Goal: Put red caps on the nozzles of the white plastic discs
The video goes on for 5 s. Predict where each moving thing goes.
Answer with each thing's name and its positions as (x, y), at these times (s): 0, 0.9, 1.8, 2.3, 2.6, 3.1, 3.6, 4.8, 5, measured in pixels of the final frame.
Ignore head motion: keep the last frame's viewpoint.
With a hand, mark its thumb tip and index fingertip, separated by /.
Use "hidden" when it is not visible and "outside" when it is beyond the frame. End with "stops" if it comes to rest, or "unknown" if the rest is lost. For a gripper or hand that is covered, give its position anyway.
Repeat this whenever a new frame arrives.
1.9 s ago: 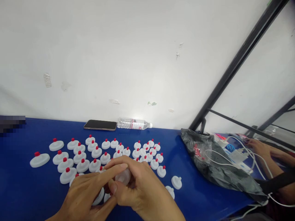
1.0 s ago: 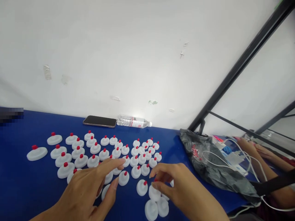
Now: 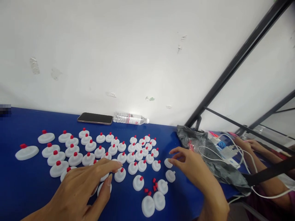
white plastic disc with nozzle: (171, 176) (117, 195) (120, 193) (116, 184) (119, 178) (118, 186) hidden (168, 170) (169, 171)
left hand: (104, 176)/(116, 169) (114, 187)/(128, 185) (117, 184)/(131, 181) (121, 178)/(129, 175) (119, 177)/(129, 173) (115, 181)/(128, 174) unknown
right hand: (172, 159)/(169, 157) (116, 195)/(114, 194) (158, 185)/(153, 183) (152, 166)/(153, 165) (133, 176)/(137, 173) (116, 203)/(132, 177) outside/(101, 163) (168, 163)/(166, 170) (171, 166)/(169, 166)

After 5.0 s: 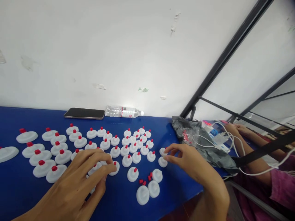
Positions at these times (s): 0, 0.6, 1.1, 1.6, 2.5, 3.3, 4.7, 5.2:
white plastic disc with nozzle: (157, 176) (154, 169) (113, 179) (106, 165) (111, 176) (111, 176) hidden (116, 213)
left hand: (99, 169)/(117, 168) (101, 176)/(120, 170) (107, 177)/(121, 171) (103, 168)/(114, 155) (106, 176)/(119, 168) (106, 175)/(120, 168) unknown
right hand: (165, 157)/(163, 157) (157, 164)/(156, 168) (136, 168)/(132, 169) (150, 174)/(146, 170) (146, 160)/(141, 159) (149, 158)/(142, 156) outside outside

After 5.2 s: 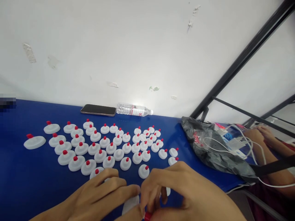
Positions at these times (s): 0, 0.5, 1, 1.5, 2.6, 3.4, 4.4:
white plastic disc with nozzle: (131, 205) (125, 179) (170, 144) (166, 142) (135, 149) (136, 157) (137, 164)
right hand: outside/(138, 217) outside/(112, 153) (158, 153)/(160, 142) (154, 152)/(157, 142) (122, 161)/(127, 166) (122, 185)/(129, 154) (117, 182)/(117, 157)

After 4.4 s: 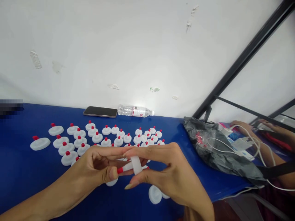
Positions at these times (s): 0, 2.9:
white plastic disc with nozzle: (136, 165) (131, 187)
left hand: (120, 170)/(135, 151) (122, 194)/(143, 188)
right hand: (115, 183)/(116, 158) (166, 178)/(157, 178)

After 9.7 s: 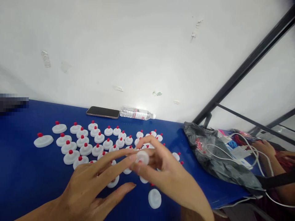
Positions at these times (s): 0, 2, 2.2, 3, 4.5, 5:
white plastic disc with nozzle: (142, 158) hidden (169, 172) stops
white plastic disc with nozzle: (155, 198) (155, 198) (144, 197) (138, 186) hidden hidden
right hand: (123, 170)/(133, 150) (156, 186)/(150, 185) (154, 203)/(145, 206) (139, 207)/(137, 205) outside/(108, 192) outside/(116, 197)

